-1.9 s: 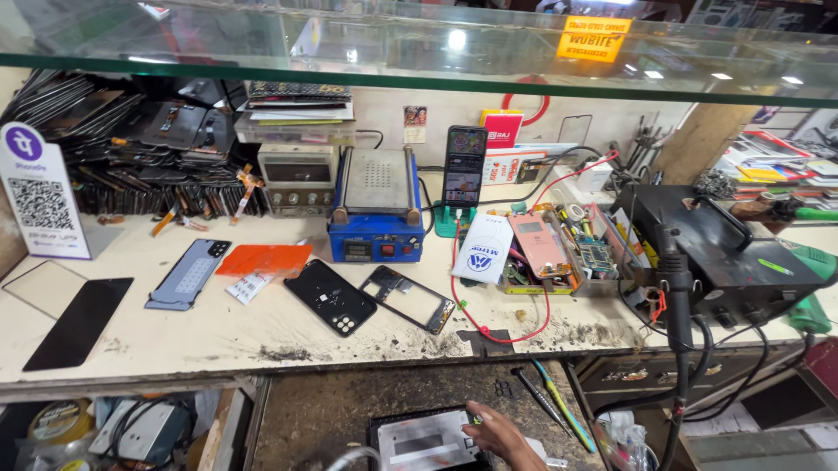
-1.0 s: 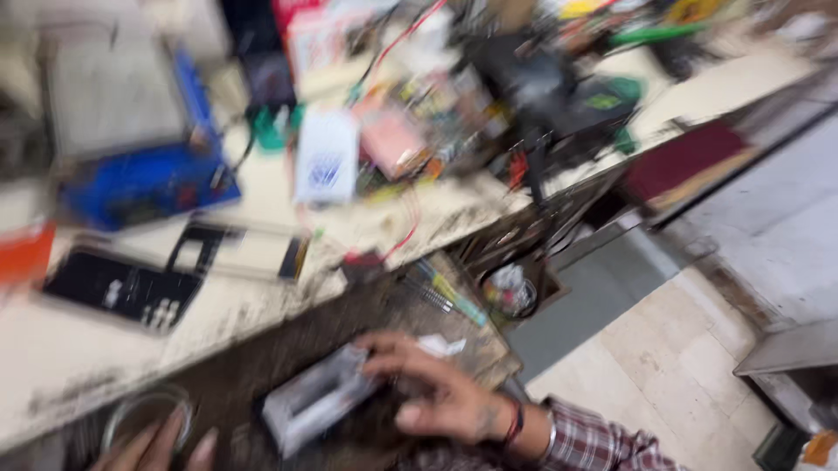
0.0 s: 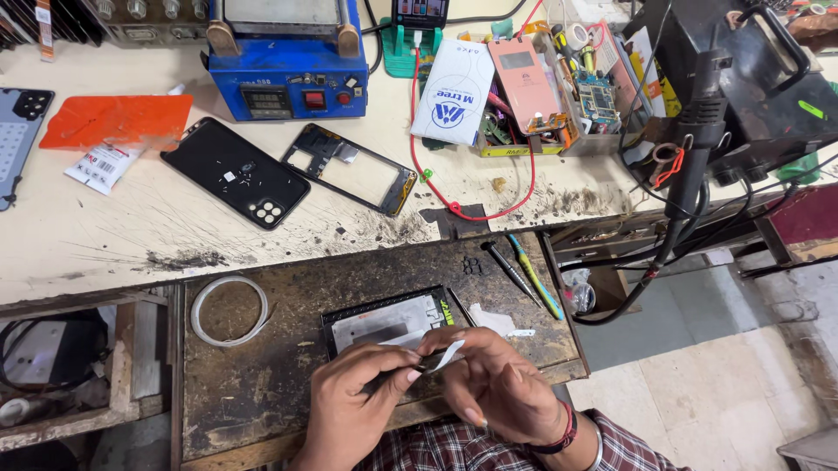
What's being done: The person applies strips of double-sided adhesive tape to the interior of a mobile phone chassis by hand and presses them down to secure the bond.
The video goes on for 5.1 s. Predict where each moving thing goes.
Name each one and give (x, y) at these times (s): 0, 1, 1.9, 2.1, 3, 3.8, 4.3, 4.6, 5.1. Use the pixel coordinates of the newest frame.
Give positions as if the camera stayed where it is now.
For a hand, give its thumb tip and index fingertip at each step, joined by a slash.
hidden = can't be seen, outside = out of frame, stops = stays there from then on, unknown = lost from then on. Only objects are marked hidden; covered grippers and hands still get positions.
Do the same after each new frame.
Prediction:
white adhesive tape strip: (444, 356) (449, 345) (419, 388) (413, 375) (409, 362) (390, 327) stops
left hand: (415, 371)/(410, 360) (416, 371)/(411, 364) (389, 414)/(387, 411) (386, 395)/(378, 393) (378, 370)/(368, 365) (373, 344)/(358, 348) stops
right hand: (516, 363)/(452, 338) (517, 357)/(469, 323) (451, 369)/(449, 360) (452, 369)/(452, 360) (449, 364)/(451, 356) (420, 321)/(429, 315) stops

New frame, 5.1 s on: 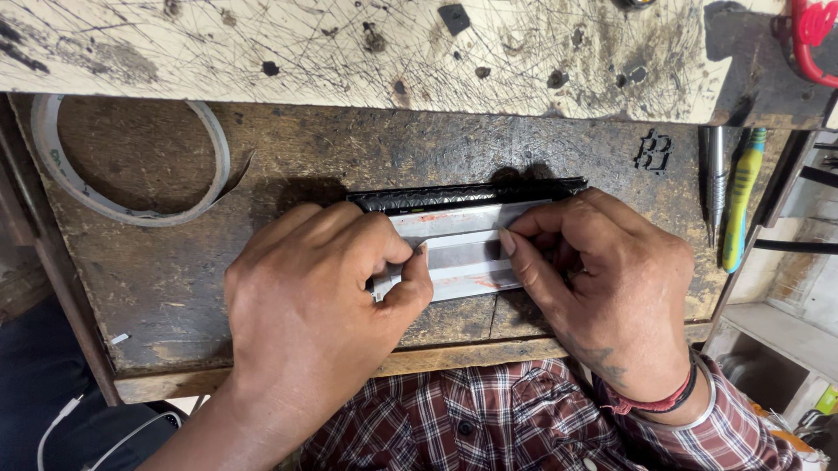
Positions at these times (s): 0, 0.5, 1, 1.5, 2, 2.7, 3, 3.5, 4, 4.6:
left hand: (422, 260)/(385, 273) (423, 258)/(385, 269) (423, 259)/(385, 271) (424, 257)/(388, 266) (412, 263)/(386, 270) (410, 257)/(381, 251) (406, 269)/(377, 267) (442, 310)/(457, 257) (448, 306)/(459, 244) (433, 322)/(406, 255)
right hand: (510, 240)/(526, 228) (509, 242)/(526, 228) (510, 241)/(527, 228) (514, 240)/(530, 227) (510, 245)/(531, 234) (506, 243)/(538, 229) (505, 241)/(536, 225) (528, 262)/(534, 226) (502, 283)/(489, 237) (521, 282)/(520, 235)

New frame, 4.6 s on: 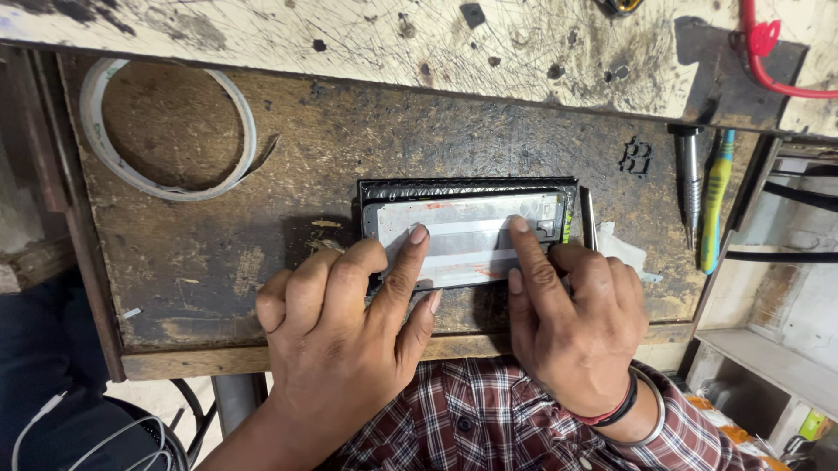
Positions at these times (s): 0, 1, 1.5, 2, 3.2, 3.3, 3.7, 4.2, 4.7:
white double-sided tape roll: (168, 124) (168, 124) (168, 124) (168, 124) (358, 398) (349, 396) (319, 378) (308, 384) (313, 383)
left hand: (437, 303)/(414, 239) (429, 302)/(385, 214) (426, 300)/(383, 213) (360, 293)/(317, 222) (393, 458)/(387, 422) (395, 453)/(388, 414) (388, 409)/(375, 374) (381, 400)/(376, 382) (391, 399)/(383, 387)
right hand: (517, 268)/(517, 222) (505, 270)/(495, 222) (482, 271)/(484, 221) (493, 289)/(491, 241) (460, 406)/(460, 388) (462, 399)/(467, 384) (477, 378)/(481, 362) (483, 358)/(488, 342) (488, 357)/(491, 335)

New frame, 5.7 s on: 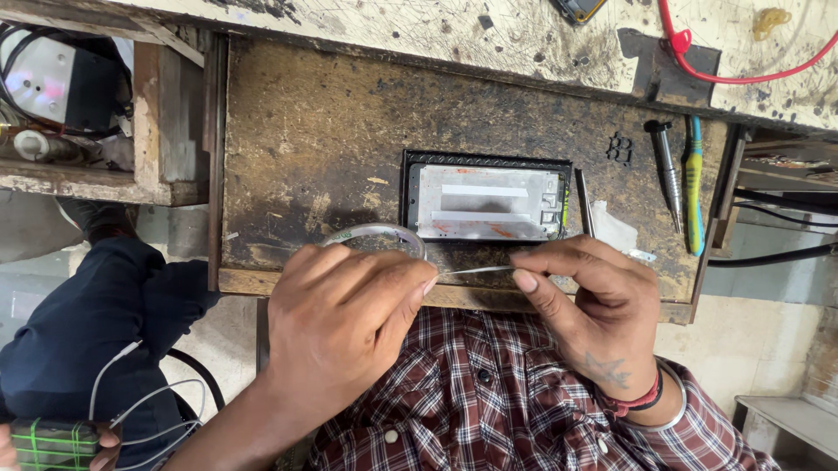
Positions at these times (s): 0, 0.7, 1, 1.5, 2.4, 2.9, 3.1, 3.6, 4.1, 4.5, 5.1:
white double-sided tape roll: (371, 264) (395, 269) (399, 271) (344, 237) (323, 144) stops
short white adhesive tape strip: hidden hidden hidden (528, 261) (540, 260) (497, 277) (515, 272) (503, 246) (519, 203) (511, 188) (490, 187)
left hand: (427, 284)/(423, 270) (439, 319)/(453, 282) (444, 323)/(457, 285) (415, 285)/(415, 271) (361, 205)/(360, 163) (500, 289)/(487, 264) (493, 277)/(482, 270) (474, 245)/(462, 238) (480, 203)/(462, 202) (474, 183)/(451, 190) (457, 190)/(437, 191)
right hand: (518, 276)/(523, 258) (470, 301)/(480, 284) (473, 305)/(487, 291) (528, 263)/(542, 258) (540, 266)/(542, 260) (502, 286)/(526, 220) (508, 291)/(533, 222) (543, 256)/(541, 243) (560, 214)/(568, 212) (549, 193)/(556, 191) (519, 193)/(531, 183)

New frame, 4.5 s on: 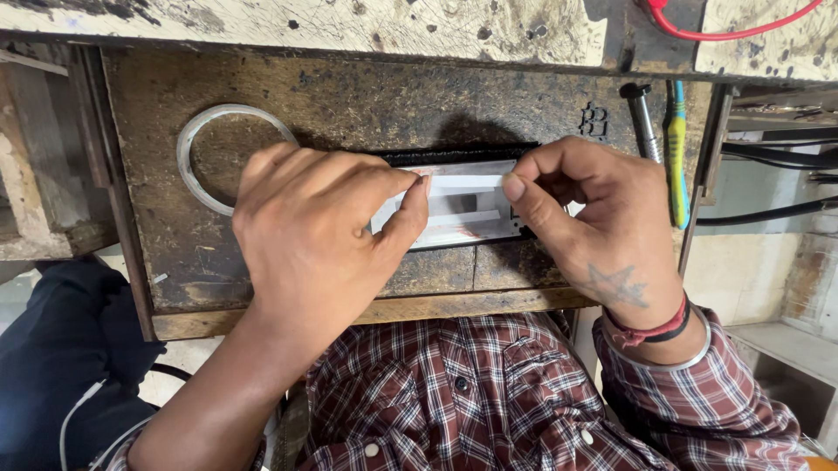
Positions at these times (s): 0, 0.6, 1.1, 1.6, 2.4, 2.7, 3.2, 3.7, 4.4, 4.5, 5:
short white adhesive tape strip: (467, 181) (446, 177) stops
left hand: (424, 180)/(398, 190) (411, 186)/(388, 190) (411, 184)/(389, 192) (410, 186)/(386, 194) (410, 189)/(383, 199) (409, 191)/(384, 200) (407, 192)/(385, 198) (405, 194)/(384, 200) (402, 191)/(381, 196) (402, 192)/(382, 197) (403, 195)/(367, 200)
right hand: (511, 181)/(519, 178) (481, 182)/(494, 169) (478, 183)/(493, 172) (479, 187)/(493, 173) (481, 188)/(494, 173) (482, 188)/(494, 174) (482, 188)/(492, 173) (480, 190)/(491, 178) (478, 188)/(492, 175) (478, 188)/(493, 176) (484, 186)/(504, 171)

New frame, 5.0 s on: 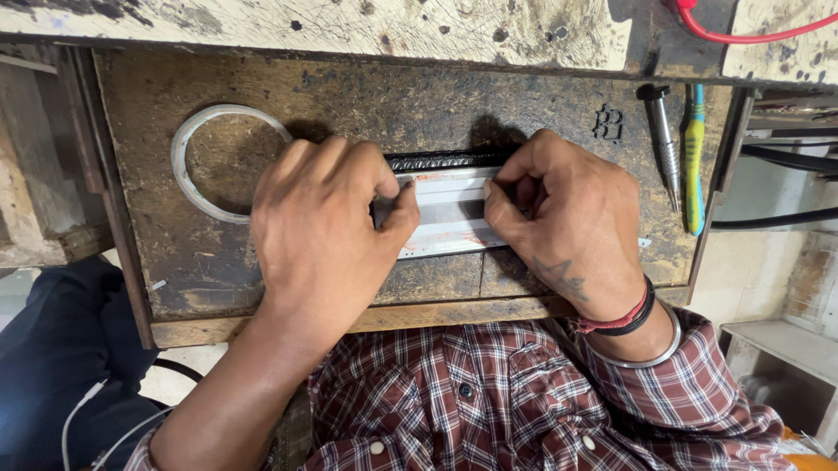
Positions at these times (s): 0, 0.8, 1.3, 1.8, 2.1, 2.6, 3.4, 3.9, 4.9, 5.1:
white double-sided tape roll: (236, 164) (236, 164) (236, 164) (236, 164) (236, 164) (254, 169) (354, 318) (404, 337) (293, 338) (303, 331)
left hand: (409, 199)/(373, 204) (436, 246)/(423, 183) (428, 244)/(413, 182) (434, 249)/(417, 183) (424, 251)/(406, 187) (257, 229)/(249, 204) (386, 326)/(373, 303) (425, 363)/(419, 299) (382, 308)/(369, 291) (390, 307)/(382, 297)
right hand: (493, 190)/(513, 175) (492, 233)/(483, 176) (467, 239)/(464, 173) (503, 235)/(501, 174) (506, 239)/(509, 171) (538, 238)/(539, 190) (443, 297)/(445, 230) (469, 253)/(479, 237) (529, 263)/(536, 240) (527, 265)/(540, 216)

